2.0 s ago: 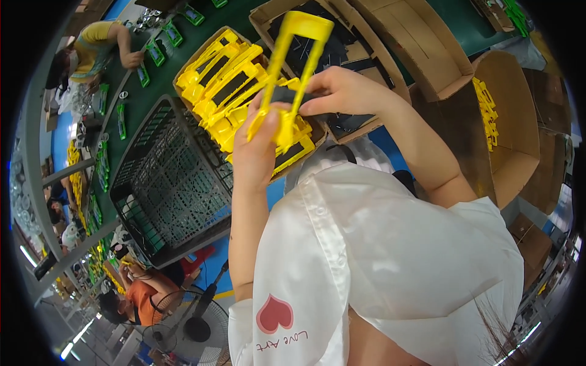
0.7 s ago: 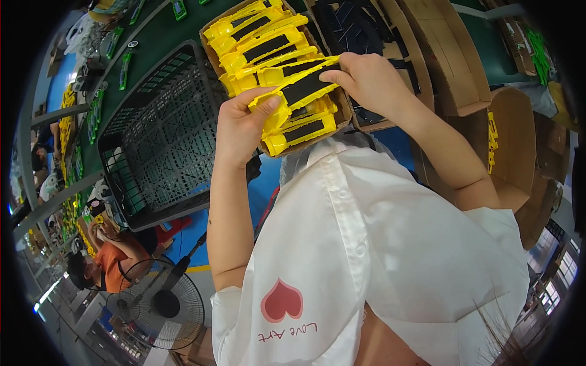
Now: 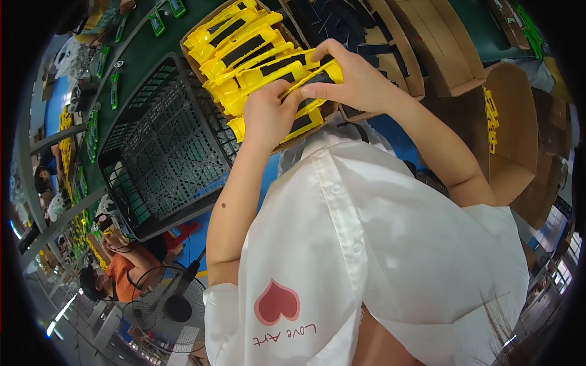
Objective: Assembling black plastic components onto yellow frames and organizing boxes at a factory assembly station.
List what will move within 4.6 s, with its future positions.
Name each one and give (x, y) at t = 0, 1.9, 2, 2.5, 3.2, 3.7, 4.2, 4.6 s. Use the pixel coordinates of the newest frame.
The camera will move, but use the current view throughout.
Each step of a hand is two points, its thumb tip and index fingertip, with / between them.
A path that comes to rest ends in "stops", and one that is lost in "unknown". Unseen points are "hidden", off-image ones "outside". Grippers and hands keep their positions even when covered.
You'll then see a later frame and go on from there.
yellow plastic frame: (307, 82) (274, 83) stops
black plastic insert: (316, 81) (272, 87) stops
cardboard tray of yellow frames: (255, 73) (264, 68) (266, 65) (269, 63) (219, 54) (159, 81) (145, 92) (141, 103)
black plastic crate: (165, 148) (168, 154) (167, 154) (174, 164) (187, 182) (194, 188) stops
left hand: (303, 91)/(289, 101) (196, 202)/(201, 198) (195, 205)/(200, 201) (192, 224)/(194, 220) (199, 240)/(200, 234) (207, 246)/(208, 240) (208, 248)/(210, 242) (203, 243)/(206, 237)
right hand: (309, 91)/(317, 58) (316, 119)/(320, 126) (314, 118)/(317, 124) (302, 115)/(307, 109) (286, 66)/(279, 56) (198, 47)/(197, 51) (167, 51)/(171, 53) (159, 68)/(164, 69)

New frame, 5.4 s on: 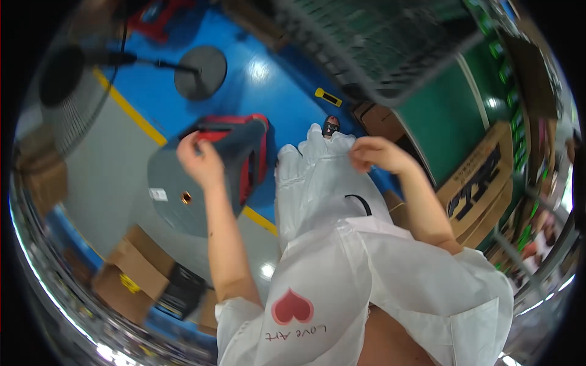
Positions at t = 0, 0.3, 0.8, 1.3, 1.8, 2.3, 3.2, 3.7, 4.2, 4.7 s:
black plastic crate: (375, 41) (375, 41) (375, 41) (375, 41) (375, 41) (375, 41) (408, 36) (447, 289) (391, 348) (289, 350)
yellow frame with black insert: (328, 97) (328, 97) (317, 101) (257, 195) outside outside hidden hidden hidden hidden
left hand: (200, 140)/(195, 133) (193, 209)/(187, 207) (192, 213)/(191, 212) (203, 202)/(198, 196) (230, 174)/(224, 174) (226, 67)/(224, 70) (252, 20)/(254, 31) (421, 231)/(418, 228) (397, 335)/(402, 332) (366, 268)/(366, 263)
right hand: (360, 153)/(357, 155) (331, 140)/(331, 139) (322, 107)/(325, 105) (268, 199)/(256, 186) outside (458, 1)/outside (388, 144)/(399, 131) (393, 294)/(399, 289) (326, 334)/(327, 332) (262, 340)/(260, 336)

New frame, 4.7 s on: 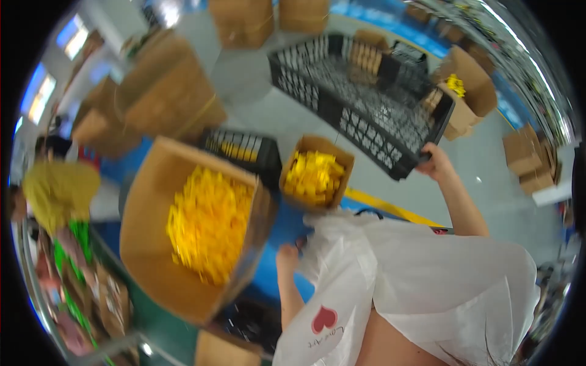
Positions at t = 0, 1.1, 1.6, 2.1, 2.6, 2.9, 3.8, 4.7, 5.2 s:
black plastic crate: (364, 99) (424, 168) (402, 153) (357, 118) (339, 113) (320, 122) (300, 134) stops
black plastic crate: (240, 154) (240, 154) (240, 154) (240, 154) (240, 154) (240, 154) (245, 148) (220, 207) (220, 207)
large cardboard box of yellow parts: (197, 229) (197, 229) (188, 257) (188, 261) (197, 267) (191, 263) stops
left hand: (291, 248)/(290, 249) (275, 252)/(274, 254) (260, 247)/(243, 241) (260, 235)/(260, 240) (249, 235)/(247, 233) (267, 185)/(252, 185) (234, 184)/(231, 186) (322, 177)/(323, 180) (177, 136)/(111, 157)
right hand: (423, 147)/(422, 151) (436, 192)/(430, 195) (431, 186)/(423, 186) (413, 149)/(407, 159) (398, 122)/(394, 132) (360, 125)/(360, 134) (329, 149)/(330, 154) (335, 161)/(336, 163) (298, 24)/(263, 2)

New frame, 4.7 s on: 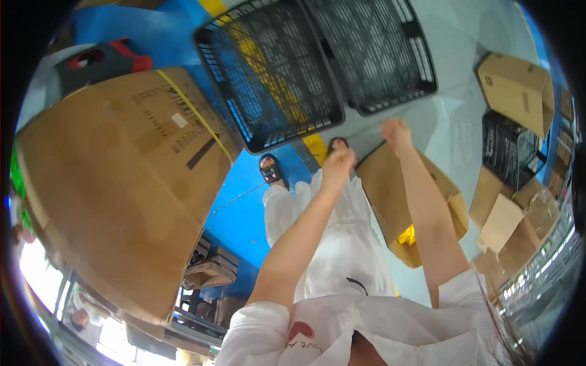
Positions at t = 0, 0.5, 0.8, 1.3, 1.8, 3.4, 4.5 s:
large cardboard box of yellow parts: (124, 192) (124, 192) (124, 192) (124, 192) (124, 192) (126, 161) (109, 179)

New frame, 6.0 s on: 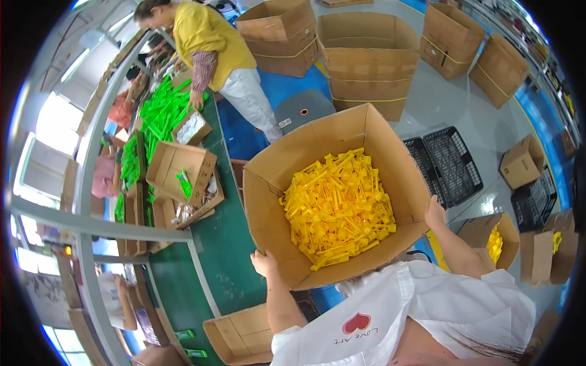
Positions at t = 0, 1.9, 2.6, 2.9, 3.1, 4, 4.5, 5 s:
large cardboard box of yellow parts: (337, 199) (399, 161) (373, 167) (366, 167) (366, 166) (371, 161) (371, 160) (376, 160)
left hand: (265, 250)/(261, 251) (404, 171)/(391, 171) (402, 205)/(390, 184) (394, 207)/(379, 185) (393, 204)/(377, 182) (380, 197)/(377, 187) (342, 260)/(341, 260) (336, 240)/(335, 241)
right hand: (427, 203)/(432, 199) (421, 199)/(416, 188) (438, 188)/(436, 183) (424, 197)/(429, 183) (423, 187)/(427, 176) (445, 157)/(446, 161) (442, 154)/(441, 158) (439, 158)/(440, 159)

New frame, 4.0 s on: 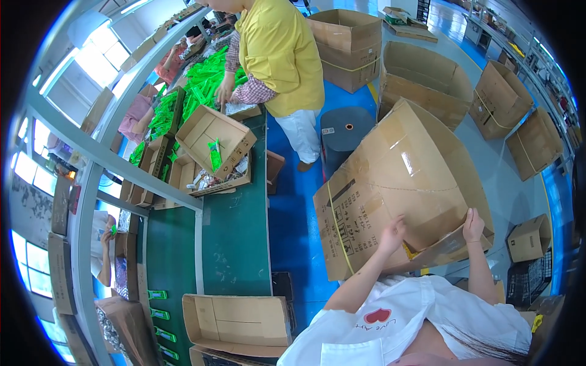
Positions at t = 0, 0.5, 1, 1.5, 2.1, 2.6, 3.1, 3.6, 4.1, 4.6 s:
large cardboard box of yellow parts: (403, 192) (401, 191) (405, 193) (412, 197) (415, 185) (410, 194) (411, 189) (415, 195) (409, 196) (403, 190)
left hand: (400, 229)/(400, 218) (339, 278)/(338, 278) (341, 257)/(339, 258) (346, 257)/(346, 258) (428, 266)/(375, 164) (344, 226)/(344, 224) (349, 248)/(351, 250) (338, 255)/(337, 256) (345, 259)/(343, 259) (350, 257)/(345, 255)
right hand: (470, 210)/(469, 214) (468, 206)/(467, 209) (465, 209)/(465, 210) (463, 209)/(463, 213) (465, 205)/(465, 210) (464, 208)/(464, 211) (458, 203)/(459, 206) (453, 207)/(455, 211) (471, 202)/(470, 204) (481, 204)/(479, 203)

